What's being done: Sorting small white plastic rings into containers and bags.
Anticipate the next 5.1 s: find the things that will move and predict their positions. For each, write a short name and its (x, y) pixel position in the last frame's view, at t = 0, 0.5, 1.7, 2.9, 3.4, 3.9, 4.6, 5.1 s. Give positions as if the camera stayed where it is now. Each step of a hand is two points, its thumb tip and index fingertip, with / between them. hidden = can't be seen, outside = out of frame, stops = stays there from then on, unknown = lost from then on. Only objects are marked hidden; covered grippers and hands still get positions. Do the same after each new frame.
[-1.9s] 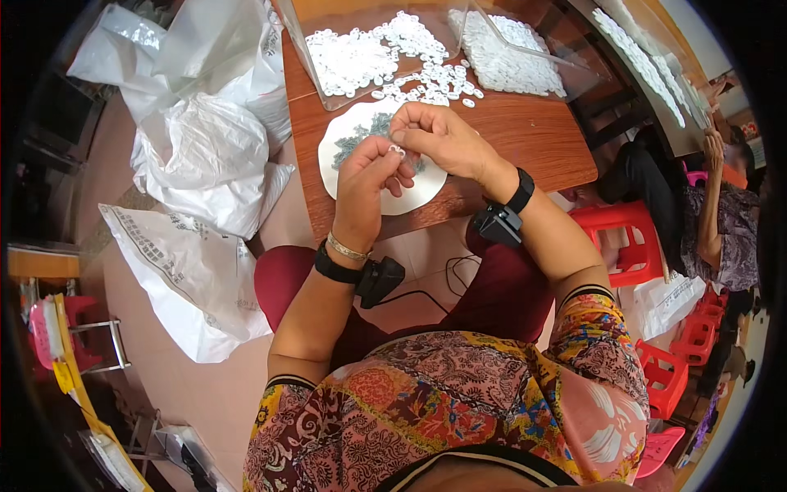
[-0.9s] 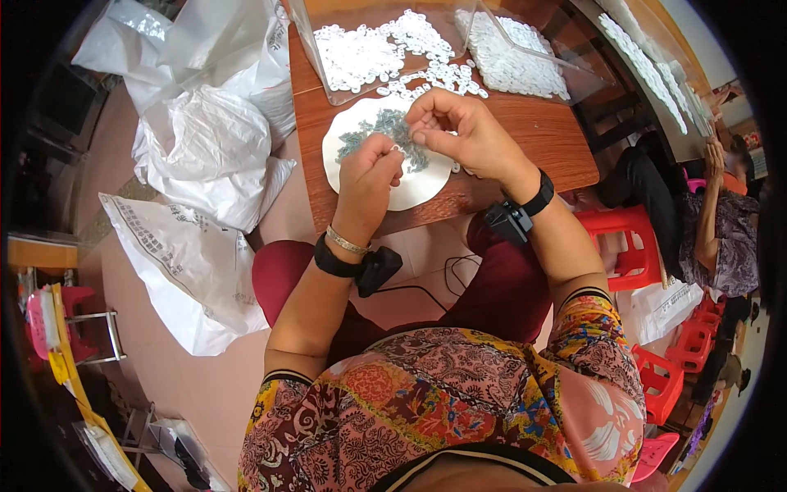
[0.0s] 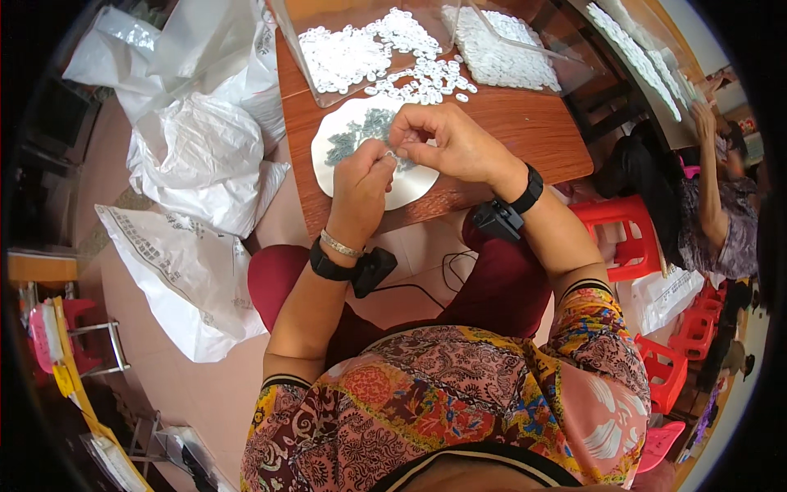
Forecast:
white plastic oval ring base: (392, 154) (346, 137) (383, 145) (385, 146) (391, 149) (385, 145) (392, 150) (390, 151)
white plastic oval ring cap: hidden (451, 123) (413, 116) (395, 127) (395, 136) (390, 143) (393, 149) (389, 150)
left hand: (389, 157)/(390, 170) (345, 140)/(351, 150) (375, 144)/(387, 149) (382, 148)/(386, 159) (387, 152)/(391, 163) (383, 152)/(388, 162) (380, 145)/(394, 158) (372, 147)/(390, 163)
right hand: (402, 151)/(399, 141) (459, 127)/(455, 118) (423, 118)/(414, 107) (405, 129)/(397, 121) (405, 137)/(397, 129) (396, 156)/(388, 139) (390, 162)/(378, 138) (386, 159)/(380, 147)

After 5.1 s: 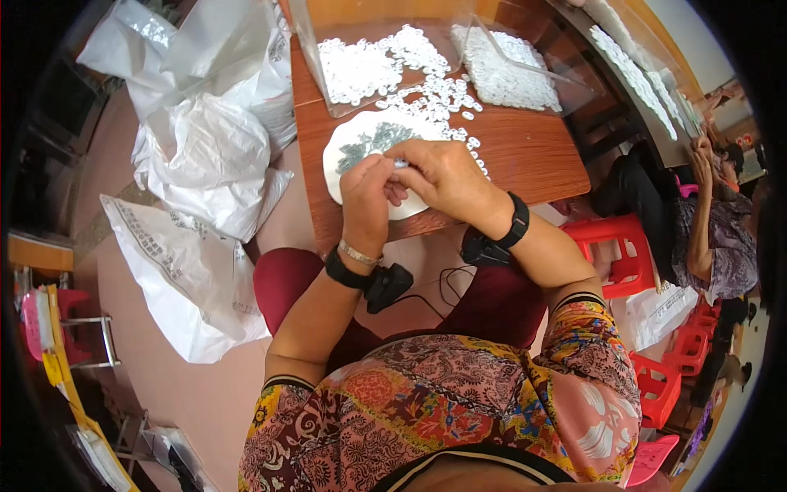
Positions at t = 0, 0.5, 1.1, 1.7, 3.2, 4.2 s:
white plastic oval ring base: hidden hidden hidden (449, 115) (372, 149) (373, 148)
left hand: (385, 159)/(400, 175) (369, 152)/(387, 157) (349, 148)/(365, 152) (359, 151)/(374, 157) (356, 147)/(367, 160) (370, 150)/(377, 162)
right hand: (397, 171)/(393, 159) (452, 74)/(455, 58) (460, 126)/(459, 122) (453, 117)/(457, 120) (389, 153)/(385, 144) (392, 152)/(392, 154)

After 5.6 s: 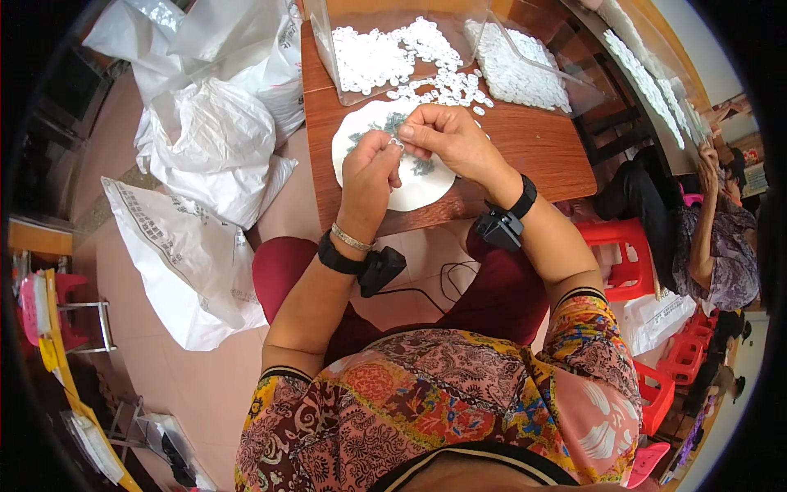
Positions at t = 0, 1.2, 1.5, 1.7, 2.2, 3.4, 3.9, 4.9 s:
left hand: (394, 146)/(398, 158) (398, 151)/(399, 165) (398, 156)/(400, 169) (396, 157)/(401, 168) (396, 150)/(400, 161) (378, 143)/(385, 155) (388, 138)/(398, 148) (392, 142)/(397, 153)
right hand: (402, 131)/(408, 141) (404, 139)/(413, 150) (401, 145)/(416, 155) (399, 147)/(408, 156) (410, 132)/(408, 139) (477, 112)/(481, 109) (437, 123)/(429, 110) (422, 125)/(416, 123)

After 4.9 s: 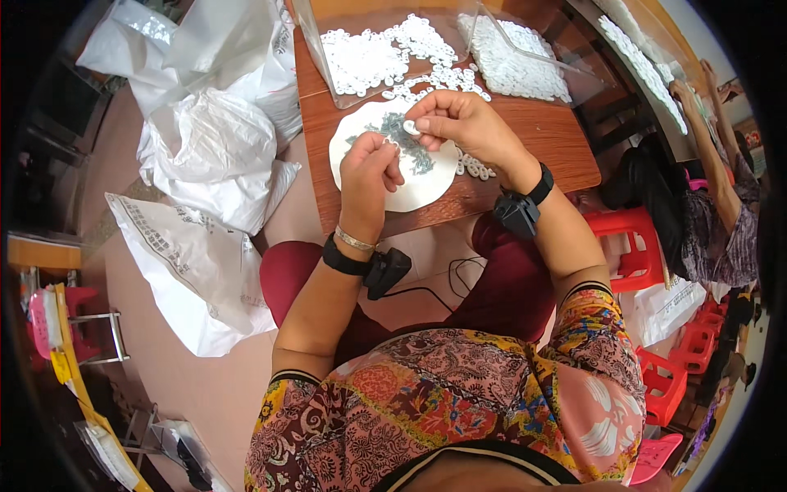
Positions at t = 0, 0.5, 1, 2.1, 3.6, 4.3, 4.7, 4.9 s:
white plastic oval ring cap: (412, 127) (403, 130) (402, 135) (397, 147) hidden hidden hidden hidden
white plastic oval ring base: hidden hidden hidden hidden hidden (468, 123) (446, 116) (402, 137)
left hand: (387, 143)/(394, 154) (394, 148)/(398, 158) (396, 150)/(400, 160) (389, 147)/(402, 162) (359, 139)/(375, 140) (361, 141)/(375, 146) (373, 144)/(388, 150) (389, 146)/(403, 153)
right hand: (417, 125)/(411, 123) (411, 129)/(406, 126) (410, 133)/(408, 130) (406, 161)/(397, 138) (501, 10)/outside (481, 136)/(479, 129) (456, 121)/(461, 118) (417, 138)/(421, 130)

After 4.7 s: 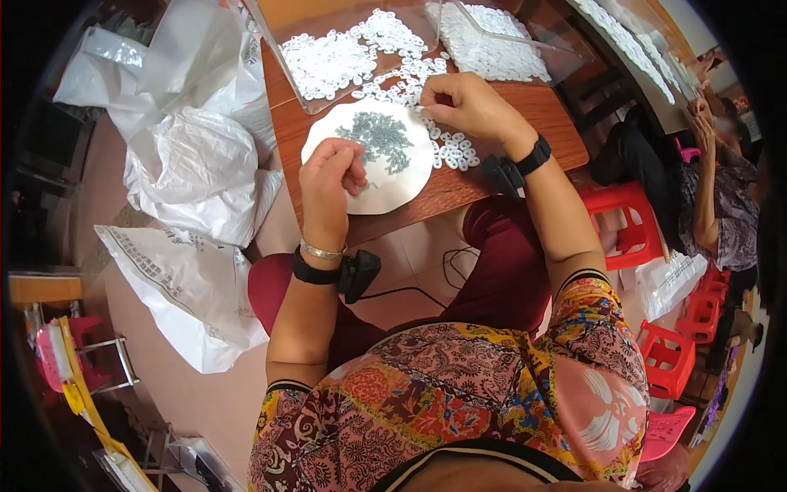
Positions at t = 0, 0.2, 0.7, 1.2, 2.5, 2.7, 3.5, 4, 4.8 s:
white plastic oval ring base: (419, 109) (373, 138) (354, 146) (330, 138) (373, 148) (377, 150) (374, 150) (377, 152) (340, 146)
left hand: (344, 148)/(362, 152) (360, 148)/(377, 154) (347, 146)/(363, 153) (326, 140)/(338, 151) (372, 152)/(378, 166) (373, 153)/(378, 169) (374, 153)/(374, 173) (377, 157)/(381, 170) (341, 150)/(347, 164)
right hand: (430, 113)/(435, 110) (388, 136)/(391, 128) (367, 149)/(364, 146) (386, 180)/(379, 181) (375, 137)/(380, 147) (375, 139)/(384, 148) (379, 140)/(390, 147) (379, 148)/(393, 151) (456, 146)/(456, 136)

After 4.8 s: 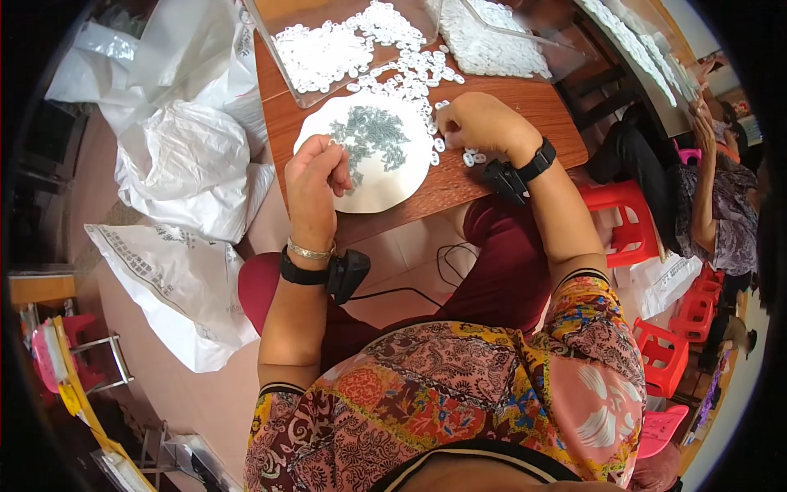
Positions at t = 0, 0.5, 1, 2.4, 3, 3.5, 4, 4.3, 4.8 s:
white plastic oval ring base: (333, 141) (365, 145) (367, 142) (369, 144) (374, 151) (372, 153) hidden hidden hidden
white plastic oval ring cap: hidden (393, 121) (375, 136) (371, 140) (375, 150) (372, 152) hidden hidden hidden
left hand: (334, 145)/(340, 160) (362, 148)/(374, 158) (364, 146)/(381, 155) (368, 150)/(375, 165) (365, 146)/(380, 162) (358, 148)/(376, 164) (345, 148)/(361, 150) (323, 141)/(340, 142) (327, 141)/(345, 145)
right hand: (452, 142)/(453, 131) (400, 119)/(391, 121) (381, 133)/(368, 130) (381, 156)/(366, 139) (379, 162)/(361, 140) (372, 160)/(361, 148) (415, 65)/(413, 45) (469, 4)/outside (419, 91)/(423, 82)

